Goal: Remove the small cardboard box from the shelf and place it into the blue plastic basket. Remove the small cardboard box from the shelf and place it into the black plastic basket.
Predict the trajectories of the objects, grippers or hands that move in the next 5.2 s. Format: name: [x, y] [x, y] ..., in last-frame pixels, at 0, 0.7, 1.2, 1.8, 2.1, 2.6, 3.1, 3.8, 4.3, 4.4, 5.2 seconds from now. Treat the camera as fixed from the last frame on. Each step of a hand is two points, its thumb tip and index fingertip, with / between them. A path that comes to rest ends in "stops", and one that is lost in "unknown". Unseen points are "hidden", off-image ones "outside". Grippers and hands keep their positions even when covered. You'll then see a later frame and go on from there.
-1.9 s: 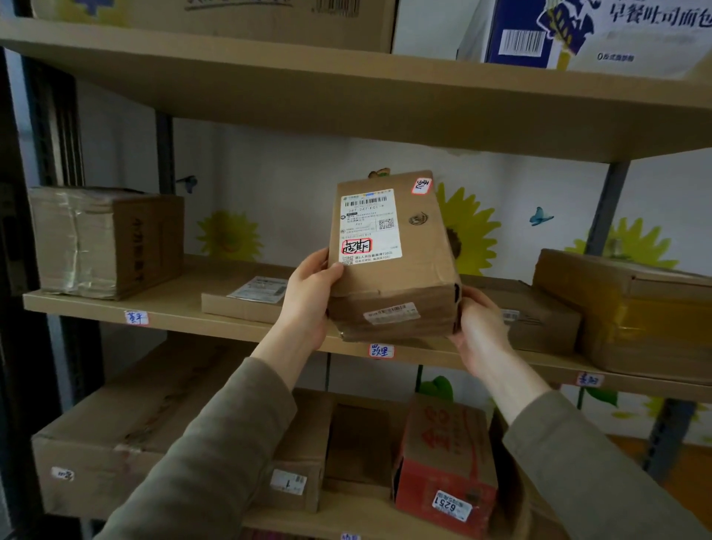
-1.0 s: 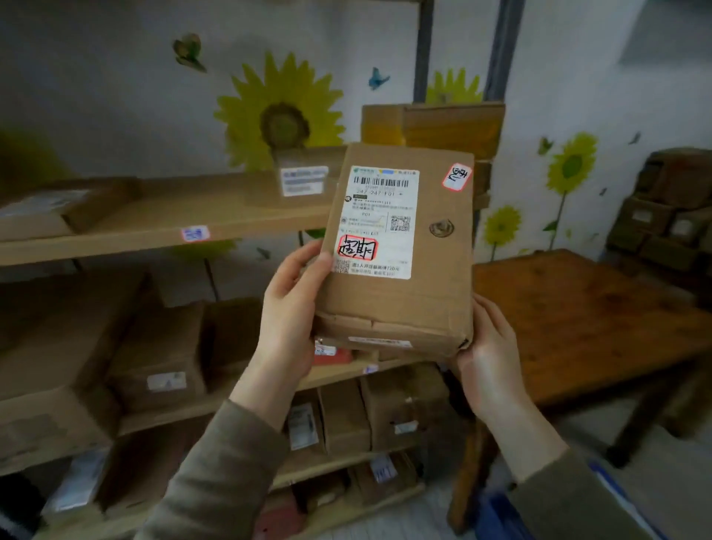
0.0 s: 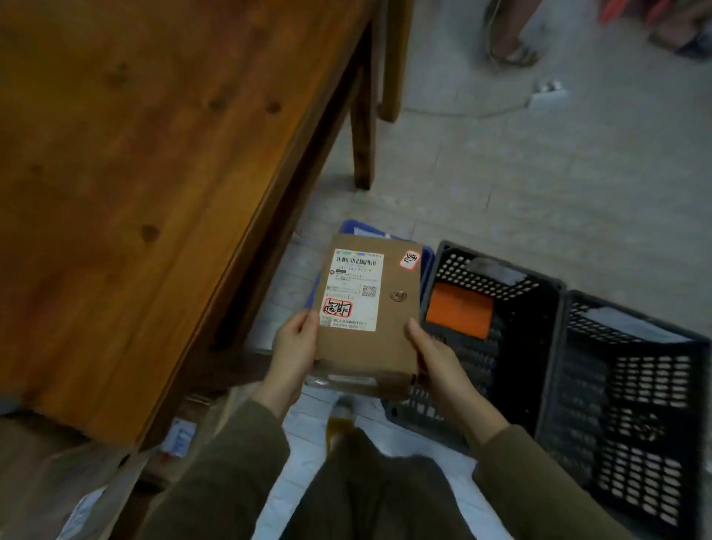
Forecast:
small brown box with white label and red sticker: [367, 312] [342, 336] [344, 331] [346, 329] [343, 327] [348, 328] [351, 331] [362, 271] stops
left hand: [314, 307]/[329, 309] [321, 318]/[319, 324] [320, 324]/[319, 324] [317, 323]/[317, 321] [318, 324]/[318, 317] [332, 319]/[322, 317] [333, 324]/[323, 319] [348, 284]/[342, 271] [360, 290]/[354, 287] [362, 286]/[356, 283] unknown
right hand: [403, 323]/[388, 336] [364, 335]/[365, 336] [360, 335]/[358, 341] [361, 336]/[358, 341] [357, 338]/[355, 341] [364, 335]/[362, 338] [367, 339]/[367, 341] [376, 290]/[375, 289] [380, 284]/[382, 285] [382, 272]/[384, 273] unknown

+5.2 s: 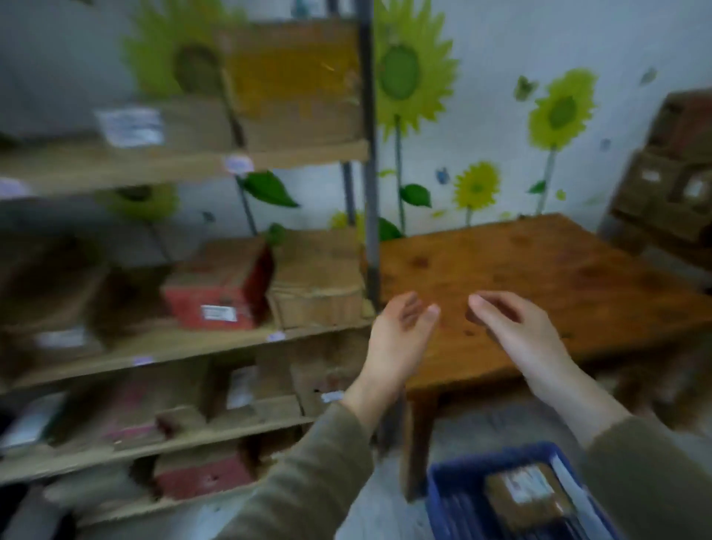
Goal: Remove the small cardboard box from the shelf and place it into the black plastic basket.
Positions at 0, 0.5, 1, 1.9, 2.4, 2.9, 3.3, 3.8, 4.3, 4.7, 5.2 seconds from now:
square brown box with blue-and-white label: [165, 125] [165, 125] [165, 125] [141, 115] [19, 35] [46, 53] [71, 90] [298, 316] outside outside outside
left hand: [436, 307]/[416, 292] [77, 200]/[79, 188] [91, 116]/[105, 139] [67, 119]/[82, 131] [50, 113]/[73, 126] [26, 109]/[37, 108] [38, 141]/[62, 153] [253, 329]/[259, 322] [564, 498]/[539, 479] outside outside
right hand: [471, 292]/[468, 291] [118, 185]/[143, 183] [138, 113]/[157, 92] [135, 165]/[106, 101] [21, 31]/[72, 17] [96, 62]/[142, 57] [143, 126]/[160, 109] [356, 365]/[374, 340] outside outside outside

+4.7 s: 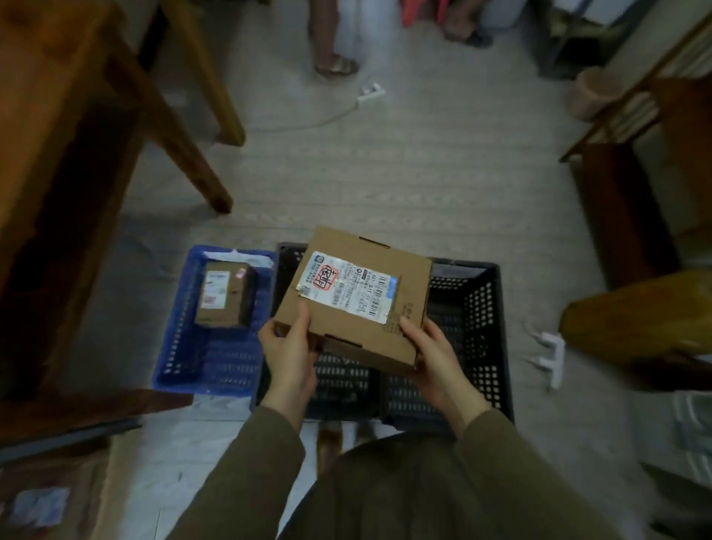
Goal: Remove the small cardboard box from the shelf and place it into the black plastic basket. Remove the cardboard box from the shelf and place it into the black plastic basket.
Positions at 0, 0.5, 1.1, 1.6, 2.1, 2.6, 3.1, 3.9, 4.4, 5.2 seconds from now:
square brown box with blue-and-white label: [356, 297] [447, 313] [416, 312] [420, 308] [420, 296] hidden hidden hidden hidden hidden
left hand: [306, 305]/[286, 308] [422, 318]/[413, 327] [402, 321]/[397, 328] [411, 317]/[410, 321] [380, 266]/[383, 269] outside unknown
right hand: [398, 322]/[401, 312] [473, 332]/[472, 336] [438, 319]/[433, 320] [445, 321]/[442, 320] [409, 255]/[405, 261] outside unknown

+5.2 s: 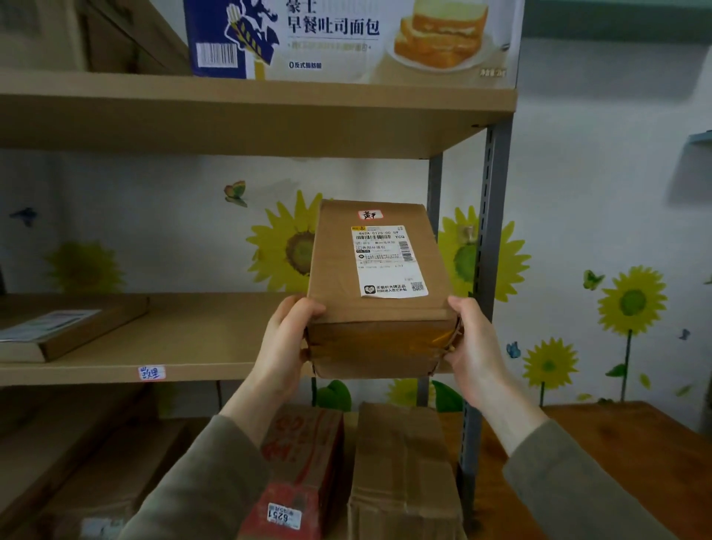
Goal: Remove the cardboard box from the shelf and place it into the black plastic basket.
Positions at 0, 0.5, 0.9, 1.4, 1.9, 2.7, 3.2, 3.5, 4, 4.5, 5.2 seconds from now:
cardboard box with yellow tape: [378, 287] [379, 288] [412, 294] [423, 298] [433, 297] stops
brown box with clear tape and white label: [403, 473] [403, 473] [403, 473] [403, 473] [403, 473] [388, 460] [405, 462] [391, 475] [404, 489] [407, 466] [409, 461]
left hand: [325, 302]/[323, 309] [326, 299]/[327, 304] [382, 275]/[374, 266] [391, 282]/[382, 275] [368, 454]/[361, 437] [381, 478]/[382, 451] [390, 472]/[387, 463] [395, 507]/[394, 486] [371, 514]/[358, 517] [376, 485]/[371, 497] [281, 470]/[275, 457]
right hand: [444, 297]/[430, 292] [446, 293]/[429, 295] [454, 271]/[451, 271] [464, 284]/[469, 289] [472, 438]/[473, 437] [432, 512]/[429, 502] [424, 444]/[417, 460] [453, 503]/[432, 506] [465, 528]/[458, 523] [452, 502]/[450, 505] [346, 499]/[343, 499]

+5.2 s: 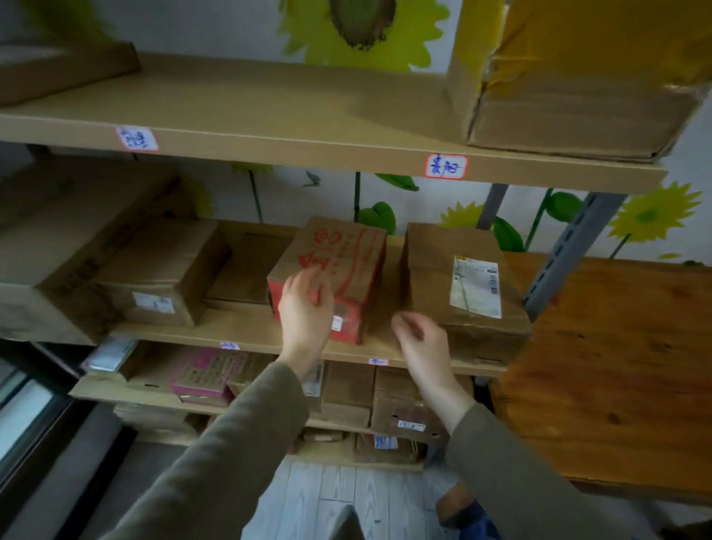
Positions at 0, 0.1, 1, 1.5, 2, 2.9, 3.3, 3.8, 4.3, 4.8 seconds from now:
red and brown printed box: [332, 276] [332, 276] [323, 275] [312, 281] [328, 291] [296, 327] outside outside hidden outside
left hand: [322, 281]/[316, 268] [290, 271]/[275, 255] [289, 275]/[280, 273] [282, 288]/[294, 275] [292, 309]/[281, 303] [253, 302]/[254, 301] [354, 510]/[361, 481] outside outside outside
right hand: [393, 318]/[388, 316] [376, 293]/[379, 284] [371, 318]/[376, 314] [364, 288]/[352, 296] [385, 333]/[386, 321] [363, 396]/[355, 375] outside unknown

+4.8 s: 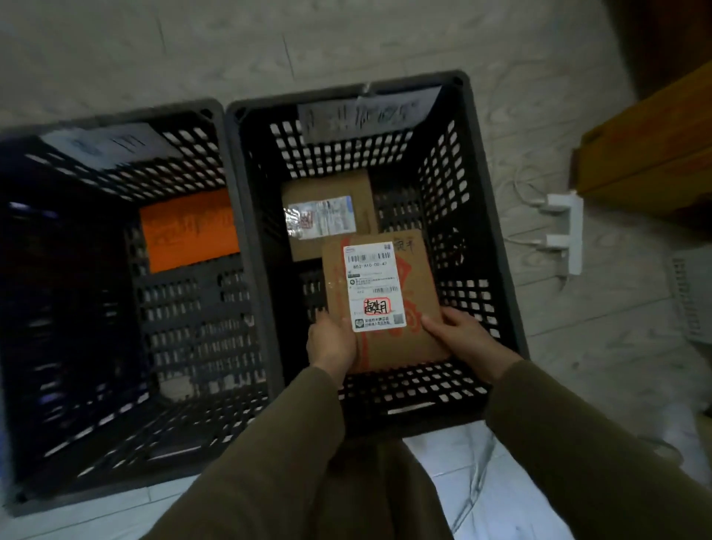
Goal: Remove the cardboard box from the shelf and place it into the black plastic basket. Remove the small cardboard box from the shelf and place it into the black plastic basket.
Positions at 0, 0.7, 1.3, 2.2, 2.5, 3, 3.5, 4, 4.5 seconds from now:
red and brown printed box: [384, 301] [341, 303] hidden hidden hidden hidden hidden hidden hidden
left hand: [344, 313]/[337, 318] [330, 320]/[332, 314] unknown
right hand: [420, 315]/[421, 308] [380, 297]/[377, 288] unknown

